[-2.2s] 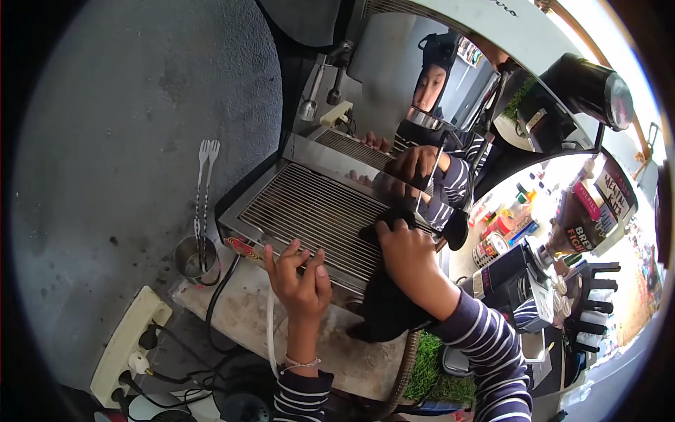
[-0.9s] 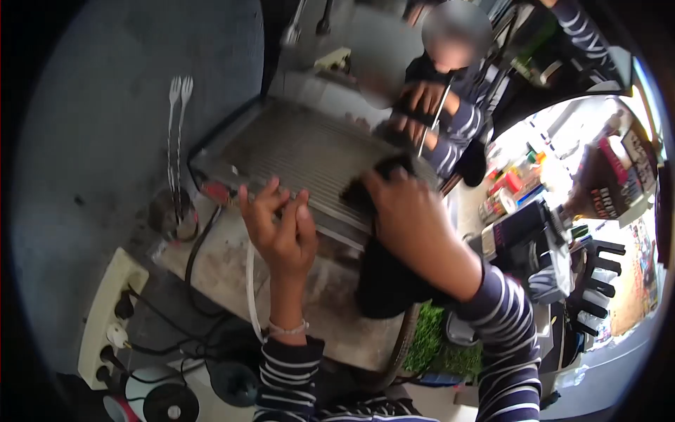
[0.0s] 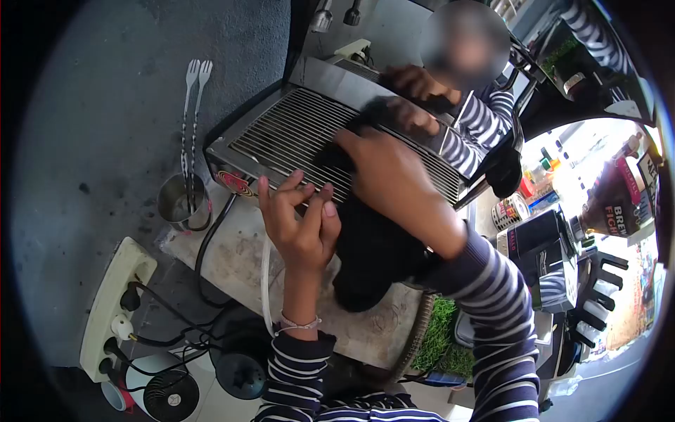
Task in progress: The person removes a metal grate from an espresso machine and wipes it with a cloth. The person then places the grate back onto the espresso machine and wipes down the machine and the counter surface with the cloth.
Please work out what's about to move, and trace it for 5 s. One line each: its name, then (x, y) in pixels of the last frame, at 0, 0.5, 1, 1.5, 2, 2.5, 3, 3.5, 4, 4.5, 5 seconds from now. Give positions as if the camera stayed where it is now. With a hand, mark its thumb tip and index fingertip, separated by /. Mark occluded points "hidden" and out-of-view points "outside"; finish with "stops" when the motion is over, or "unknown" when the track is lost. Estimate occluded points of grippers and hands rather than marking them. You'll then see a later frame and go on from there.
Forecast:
black cloth: (369, 237) (372, 234) (363, 218) (381, 228) (411, 268) (415, 262) (334, 252) (382, 252) (342, 259) (293, 196) (306, 208)
left hand: (327, 200)/(325, 188) (328, 200)/(326, 189) (327, 197)/(327, 185) (328, 193)/(322, 184) (325, 198)/(324, 181) (315, 214)/(303, 183) (264, 225)/(235, 206) (274, 200)/(267, 187) (228, 240)/(211, 240) (200, 260)/(201, 245) (192, 274)/(191, 252)
right hand: (355, 160)/(344, 143) (360, 152)/(349, 143) (338, 129)/(338, 123) (372, 131)/(373, 130) (413, 207)/(408, 196) (426, 241)/(402, 212) (274, 194)/(276, 161) (396, 255)/(361, 225) (347, 249)/(328, 232) (265, 231)/(272, 226) (239, 226)/(244, 215)

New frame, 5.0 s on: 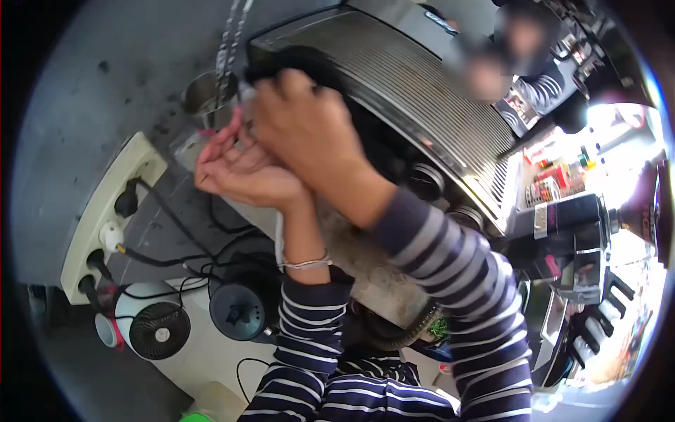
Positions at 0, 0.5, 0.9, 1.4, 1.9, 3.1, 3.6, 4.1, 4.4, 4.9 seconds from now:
black cloth: (353, 116) (378, 161) (466, 263) (518, 265) (516, 351) (529, 382) (529, 383) (553, 384) (528, 358) (566, 347)
left hand: (205, 167)/(209, 144) (218, 131)/(233, 118) (332, 103)/(317, 90) (404, 295)/(410, 325) (509, 418)/(514, 401) outside outside (532, 413)/(558, 387) (513, 385)/(525, 359) (535, 392)/(555, 366)
right hand: (272, 124)/(280, 113) (351, 199)/(352, 183) (463, 273)/(468, 252) (533, 273)/(550, 246) (518, 379)/(541, 352) (518, 397)/(538, 368) (521, 397)/(538, 365) (534, 403)/(549, 372) (499, 415)/(548, 347) (510, 403)/(558, 338)

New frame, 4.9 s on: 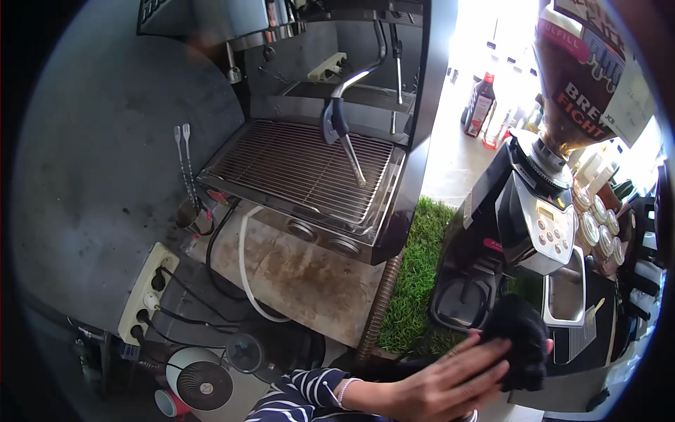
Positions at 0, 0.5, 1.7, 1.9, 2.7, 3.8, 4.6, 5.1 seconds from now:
black cloth: (512, 343) (540, 394) (275, 177) (291, 182) (273, 183) (297, 189) (273, 191) (202, 158)
left hand: (483, 404)/(503, 369) outside (284, 136)/(294, 128) (308, 144)/(315, 138) (294, 145)/(303, 136) (319, 152)/(329, 141) (287, 144)/(296, 133) (180, 86)/(180, 70)
right hand: (411, 413)/(486, 334) (409, 419)/(472, 343) outside/(472, 393) outside/(493, 389) outside/(517, 397) (243, 318)/(228, 284) (334, 379)/(331, 351) (370, 370)/(373, 342)

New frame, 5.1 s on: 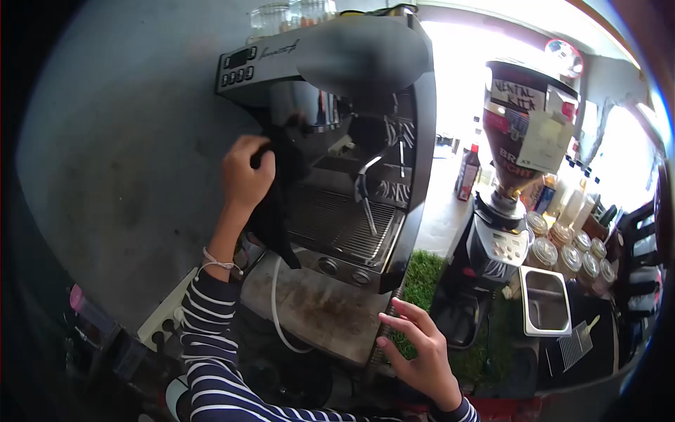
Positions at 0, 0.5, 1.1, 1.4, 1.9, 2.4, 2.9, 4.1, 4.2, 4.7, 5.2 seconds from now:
black cloth: (274, 200) (278, 149) (274, 177) (281, 167) (288, 139) (299, 112) (367, 126) (445, 175) (470, 208) (538, 366) (593, 355)
left hand: (266, 150)/(265, 139) (293, 48)/(276, 40) (302, 83)/(288, 70) (292, 85)/(278, 82) (291, 122)/(279, 120) (324, 118)/(316, 115) (386, 142)/(380, 144) (454, 167)/(455, 160) (468, 203)/(471, 191) (535, 417)/(535, 372) outside/(566, 407)
right hand: (381, 342)/(383, 317) (349, 341)/(346, 317) (332, 332)/(328, 309) unknown

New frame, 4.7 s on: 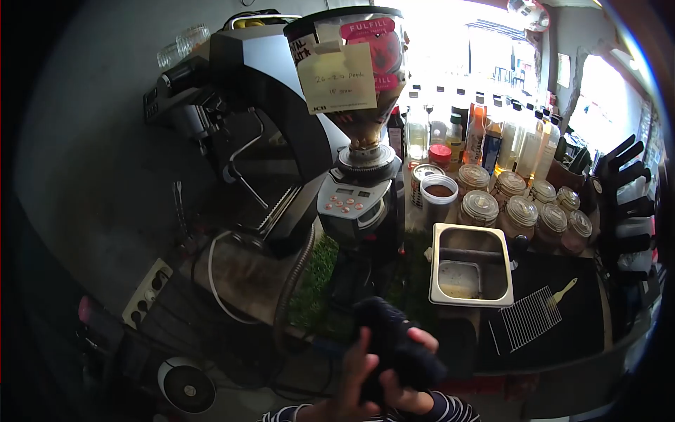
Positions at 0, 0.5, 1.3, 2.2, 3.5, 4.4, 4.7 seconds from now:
black cloth: (395, 343) (542, 337) (579, 322) hidden hidden hidden hidden
small metal wire grate: (526, 319) (526, 319) (530, 315) (419, 363) (215, 190) (225, 188) (228, 188)
left hand: (385, 412)/(374, 350) outside/(485, 410) (515, 350)/(520, 307) (388, 403)/(378, 352) (200, 187)/(193, 178) (163, 184)/(175, 172) (300, 357)/(312, 290)
right hand: (372, 380)/(404, 338) (567, 337)/(553, 314) (575, 324)/(590, 312) (467, 409)/(484, 338) (213, 208)/(210, 194) (162, 219)/(167, 194) (218, 358)/(221, 265)

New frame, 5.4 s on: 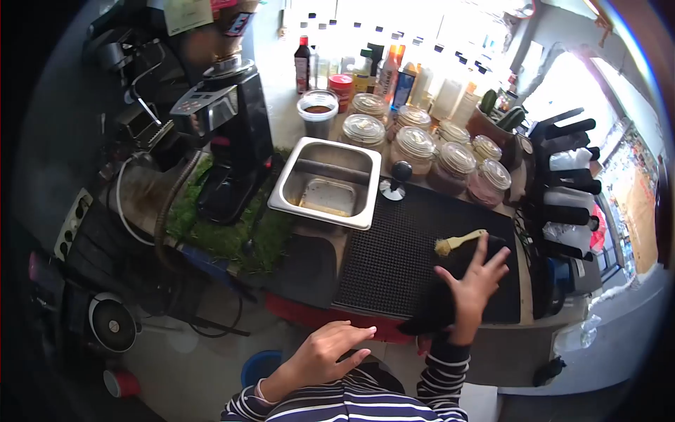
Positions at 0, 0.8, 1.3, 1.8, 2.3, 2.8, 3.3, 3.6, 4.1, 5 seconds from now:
black cloth: (448, 290) (380, 352) (178, 301) (146, 204) (159, 207) (159, 210) (139, 201) (138, 211) (131, 210) (142, 218)
left hand: (367, 353)/(374, 331) (336, 390)/(334, 364) (182, 307)/(192, 281) (118, 238)/(114, 227) (118, 231)/(118, 225) (117, 232)/(116, 225) (112, 219)/(112, 214) (108, 220)/(107, 216) (105, 233)/(105, 230) (109, 251)/(107, 247)
right hand: (442, 272)/(487, 235) (398, 338)/(394, 312) (180, 360)/(150, 304) (147, 208)/(140, 193) (159, 203)/(157, 185) (160, 196)/(157, 179) (139, 209)/(132, 193) (140, 225)/(131, 211) (134, 216)/(125, 207) (144, 215)/(136, 201)

